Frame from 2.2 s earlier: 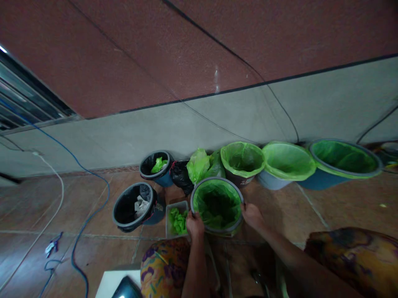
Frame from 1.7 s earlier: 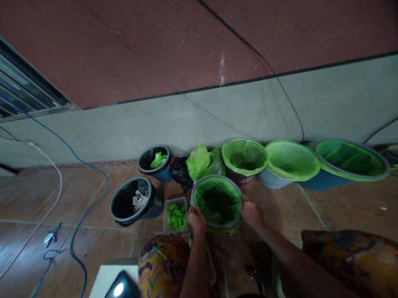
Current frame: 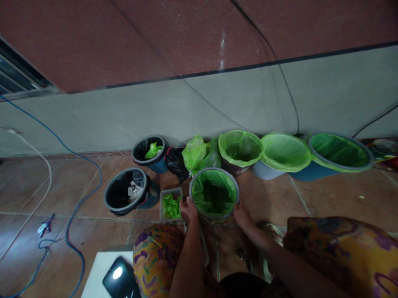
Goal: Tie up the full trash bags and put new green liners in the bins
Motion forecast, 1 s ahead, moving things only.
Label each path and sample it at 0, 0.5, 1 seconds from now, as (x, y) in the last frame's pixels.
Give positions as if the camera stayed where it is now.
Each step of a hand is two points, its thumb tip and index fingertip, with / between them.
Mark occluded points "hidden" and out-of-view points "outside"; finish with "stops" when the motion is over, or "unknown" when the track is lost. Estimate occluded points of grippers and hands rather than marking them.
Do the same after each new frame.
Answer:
left hand: (187, 199)/(184, 198) (193, 205)/(193, 203) (193, 203)/(192, 200)

